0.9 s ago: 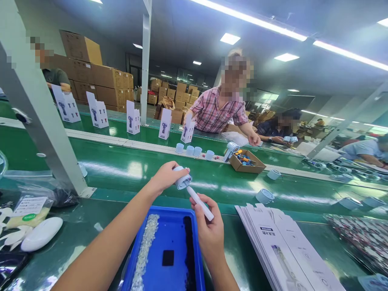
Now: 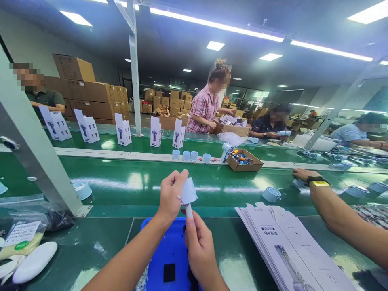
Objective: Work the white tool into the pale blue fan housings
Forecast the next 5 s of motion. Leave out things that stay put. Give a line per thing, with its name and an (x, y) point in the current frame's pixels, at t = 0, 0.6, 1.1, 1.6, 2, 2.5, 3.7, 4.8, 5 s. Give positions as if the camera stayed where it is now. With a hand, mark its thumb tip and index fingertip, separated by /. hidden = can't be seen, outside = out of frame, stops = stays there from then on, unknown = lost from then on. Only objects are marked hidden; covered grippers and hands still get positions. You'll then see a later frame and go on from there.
white pen-shaped tool: (189, 213) (196, 209) (192, 207) (195, 203) (192, 208) (204, 204) stops
pale blue fan housing: (188, 192) (203, 187) (192, 185) (163, 178) (166, 185) (169, 185) (158, 192) (168, 194) (170, 190)
left hand: (187, 171)/(178, 188) (202, 179)/(194, 183) (197, 176)/(189, 180) (178, 179)/(165, 172) (184, 183)/(176, 177) (188, 191)/(185, 183) (188, 198)/(181, 189) (165, 199)/(177, 182) (171, 194)/(176, 179)
right hand: (188, 217)/(178, 215) (194, 209)/(185, 212) (192, 212)/(183, 210) (194, 207)/(187, 206) (190, 210)/(185, 208) (202, 207)/(196, 206) (200, 207)/(195, 210) (201, 206)/(194, 206) (201, 206)/(194, 207)

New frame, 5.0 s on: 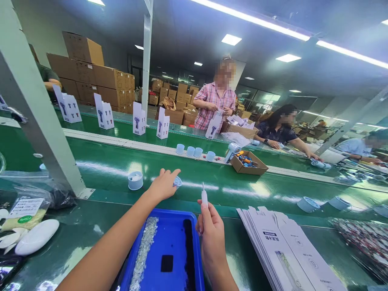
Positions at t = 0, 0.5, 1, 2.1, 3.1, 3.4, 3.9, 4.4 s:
white pen-shaped tool: (204, 199) (204, 199) (186, 213) (180, 219) (184, 227) (180, 227) (184, 237) (206, 212)
pale blue fan housing: (177, 182) (199, 189) stops
pale blue fan housing: (135, 180) (135, 180) (135, 180) (135, 180) (164, 184) (171, 185) (172, 162) (183, 178)
left hand: (173, 186)/(179, 172) (166, 164)/(166, 154) (167, 162)/(171, 164) (165, 159)/(168, 166) (180, 174)/(178, 180) (175, 191)/(177, 181) (168, 150)/(173, 155) (185, 165)/(184, 172)
right hand: (205, 201)/(196, 202) (203, 202)/(195, 202) (185, 213)/(186, 210) (178, 215)/(179, 218) (179, 219)/(183, 229) (174, 222)/(179, 232) (173, 234)/(177, 242) (205, 213)/(205, 207)

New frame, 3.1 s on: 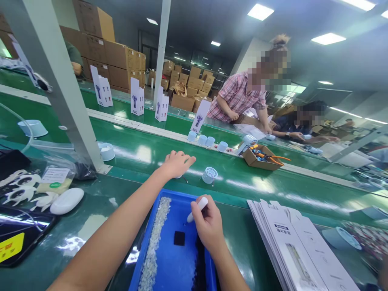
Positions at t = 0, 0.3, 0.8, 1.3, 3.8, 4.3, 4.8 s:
white pen-shaped tool: (198, 209) (194, 208) (199, 217) (222, 198) (208, 188) (220, 183) (222, 186)
pale blue fan housing: (178, 167) (184, 169) (195, 144) (205, 161) (256, 144) (244, 156) (237, 162)
left hand: (194, 160)/(190, 166) (187, 175)/(188, 167) (186, 133)/(190, 138) (201, 150)/(199, 157) (213, 148)/(205, 144) (217, 169)/(206, 164) (217, 174)/(203, 168)
right hand: (193, 201)/(196, 211) (189, 203)/(193, 213) (188, 213)/(193, 221) (221, 198)/(221, 193) (212, 195)/(202, 187) (226, 187)/(210, 188) (227, 186)/(212, 186)

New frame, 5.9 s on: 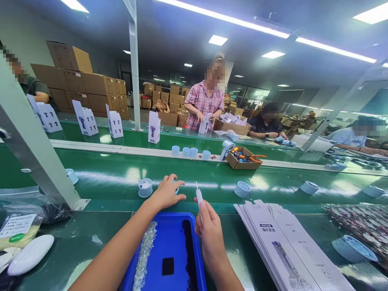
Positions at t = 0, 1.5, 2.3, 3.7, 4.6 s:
white pen-shaped tool: (199, 198) (176, 221) (174, 223) (191, 220) (189, 233)
pale blue fan housing: (176, 191) (223, 194) stops
pale blue fan housing: (145, 188) (165, 188) (152, 167) (156, 164) (162, 169)
left hand: (183, 197)/(185, 185) (167, 195)/(169, 190) (150, 154)/(153, 159) (153, 150)/(156, 157) (160, 157)/(161, 161)
right hand: (202, 201)/(193, 201) (174, 220)/(174, 219) (171, 222)/(172, 222) (187, 215)/(190, 224) (184, 225)/(189, 235)

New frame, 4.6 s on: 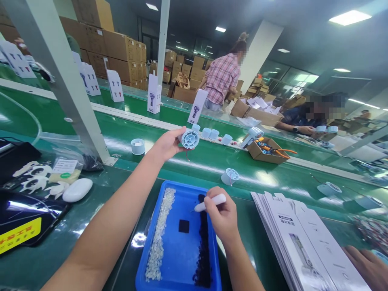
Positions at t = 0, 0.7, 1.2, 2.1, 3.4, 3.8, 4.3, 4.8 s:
white pen-shaped tool: (210, 203) (223, 180) (222, 180) (210, 182) (224, 177) (215, 174) (200, 191) (196, 190)
pale blue fan housing: (190, 139) (216, 156) (220, 156) (253, 157) (213, 148) (210, 166) stops
pale blue fan housing: (138, 146) (138, 146) (138, 146) (138, 146) (138, 146) (161, 145) (186, 144) (188, 127)
left hand: (187, 127)/(188, 132) (211, 148)/(202, 151) (213, 149)/(203, 152) (215, 143)/(204, 156) (204, 159)/(197, 148) (191, 148)/(193, 145) (183, 145)/(178, 141) (185, 127)/(177, 123)
right hand: (206, 195)/(209, 204) (228, 181)/(223, 176) (227, 181)/(221, 176) (214, 185)/(200, 187) (229, 176)/(213, 177) (218, 177)/(206, 179) (200, 187)/(200, 189) (197, 187)/(195, 188)

